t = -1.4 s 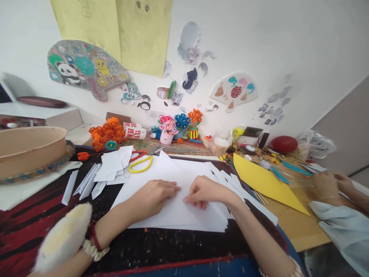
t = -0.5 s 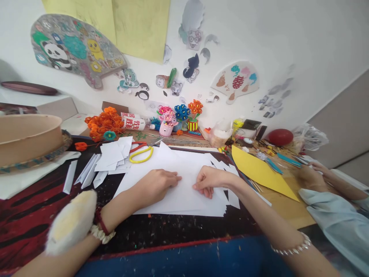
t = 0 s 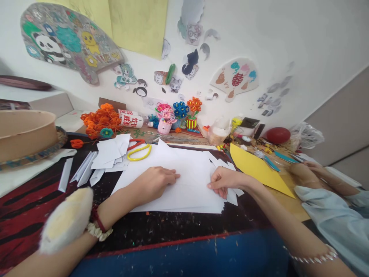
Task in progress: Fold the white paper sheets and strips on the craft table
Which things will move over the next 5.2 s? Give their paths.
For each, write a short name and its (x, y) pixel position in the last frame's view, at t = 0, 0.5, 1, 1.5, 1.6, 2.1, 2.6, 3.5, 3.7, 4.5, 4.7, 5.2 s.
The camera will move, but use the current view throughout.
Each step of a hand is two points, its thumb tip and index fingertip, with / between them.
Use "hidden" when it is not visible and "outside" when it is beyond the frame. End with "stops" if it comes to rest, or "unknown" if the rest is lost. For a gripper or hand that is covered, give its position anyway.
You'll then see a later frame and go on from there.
folded white paper sheet with a pointed end: (184, 168) (186, 168) (185, 167) (186, 169) (186, 168) (181, 168) (176, 169) (183, 167) (183, 169) (187, 162) stops
left hand: (169, 182)/(179, 187) (171, 181)/(178, 186) (184, 182)/(182, 184) (183, 186)/(180, 189) (180, 186)/(177, 189) (165, 185)/(160, 186) (152, 184)/(146, 185) (181, 188)/(183, 178) (181, 185)/(176, 186) (180, 172)/(181, 177) (183, 173)/(184, 177) (188, 176)/(189, 177)
right hand: (207, 190)/(217, 193) (208, 176)/(214, 184) (191, 170)/(194, 180) (192, 171)/(197, 180) (192, 171)/(197, 180) (192, 172)/(196, 181) (192, 172)/(195, 181) (195, 166)/(196, 176) (195, 169)/(193, 171) (197, 172)/(193, 175) (195, 173)/(189, 172) (196, 171)/(190, 175)

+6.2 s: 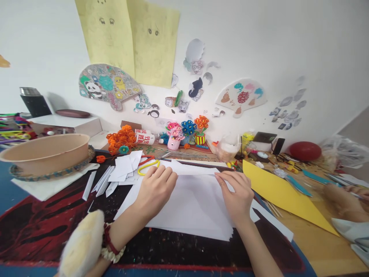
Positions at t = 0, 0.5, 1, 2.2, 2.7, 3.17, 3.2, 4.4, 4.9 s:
folded white paper sheet with a pointed end: (189, 169) (187, 178) (192, 175) (201, 176) (224, 168) (207, 195) (203, 193) (180, 194) (176, 194)
left hand: (173, 177)/(172, 183) (187, 191)/(188, 192) (178, 182)/(177, 187) (192, 209)/(190, 215) (190, 207)/(188, 213) (170, 172)/(174, 175) (167, 167)/(171, 171) (172, 179)/(173, 183) (173, 180)/(173, 186)
right hand: (220, 177)/(217, 176) (204, 188)/(196, 188) (218, 184)/(209, 186) (204, 183)/(201, 180) (232, 171)/(226, 162) (208, 170)/(200, 174) (204, 170)/(197, 174) (179, 177)/(179, 185) (185, 177)/(181, 185)

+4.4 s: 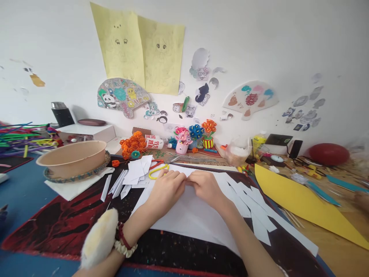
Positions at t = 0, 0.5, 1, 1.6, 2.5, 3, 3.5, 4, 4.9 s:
folded white paper sheet with a pointed end: (190, 197) (186, 197) (184, 197) (185, 196) (191, 181) (196, 199) (193, 209) (191, 213) (180, 199)
left hand: (182, 182)/(183, 186) (183, 183)/(183, 189) (181, 186)/(182, 191) (182, 182)/(184, 189) (168, 166)/(168, 170) (179, 178)/(178, 182) (174, 178)/(178, 184) (180, 181)/(180, 187) (161, 165)/(163, 171)
right hand: (189, 180)/(188, 189) (194, 181)/(191, 189) (189, 181)/(188, 189) (199, 178)/(193, 183) (213, 167)/(209, 171) (193, 177)/(187, 176) (190, 182)/(188, 185) (191, 189)/(191, 192) (206, 183)/(208, 186)

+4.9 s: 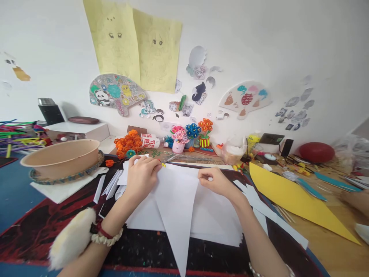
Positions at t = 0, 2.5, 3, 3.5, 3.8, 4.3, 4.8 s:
folded white paper sheet with a pointed end: (177, 199) (186, 191) (186, 194) (185, 190) (179, 190) (183, 196) (185, 197)
left hand: (157, 165)/(159, 171) (160, 177)/(165, 187) (161, 180)/(165, 187) (160, 180)/(166, 186) (165, 176)/(168, 183) (175, 180)/(177, 185) (176, 183)/(177, 187)

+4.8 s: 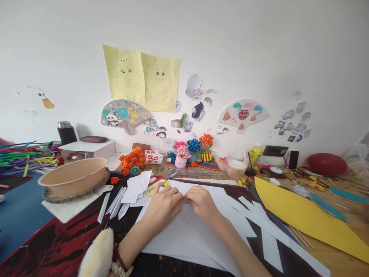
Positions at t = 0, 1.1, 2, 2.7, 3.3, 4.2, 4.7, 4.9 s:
folded white paper sheet with a pointed end: (189, 216) (196, 210) (196, 207) (194, 208) (193, 212) (187, 214) stops
left hand: (179, 200)/(181, 204) (166, 191)/(167, 196) (167, 186)/(165, 190) (170, 184)/(167, 189) (170, 184)/(163, 189) (164, 182)/(161, 188) (162, 182)/(160, 188) (160, 181)/(159, 186)
right hand: (187, 197)/(185, 207) (199, 190)/(195, 194) (200, 190)/(197, 192) (198, 191)/(196, 193) (196, 195)/(196, 198) (194, 199)/(195, 204) stops

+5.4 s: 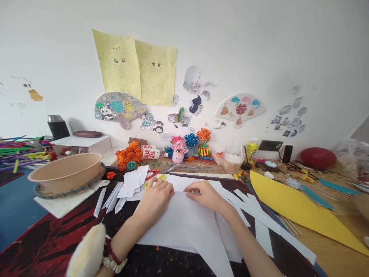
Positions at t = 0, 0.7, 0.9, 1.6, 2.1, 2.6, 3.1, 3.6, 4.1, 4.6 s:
folded white paper sheet with a pointed end: (189, 215) (192, 222) (192, 223) (188, 222) (185, 215) (179, 208) (178, 201) (185, 200) stops
left hand: (173, 191)/(172, 196) (175, 195)/(176, 203) (177, 197)/(177, 204) (169, 191)/(173, 199) (166, 189)/(170, 196) (158, 182)/(162, 190) (152, 177)/(155, 181) (157, 177)/(159, 182) (161, 178)/(161, 180) (168, 181)/(167, 184)
right hand: (188, 195)/(182, 194) (184, 199)/(181, 201) (186, 201)/(184, 204) (191, 202)/(191, 204) (191, 202)/(191, 203) (198, 198)/(198, 200) (203, 183)/(203, 185) (197, 177)/(197, 177) (199, 176)/(200, 178) (197, 175)/(198, 175)

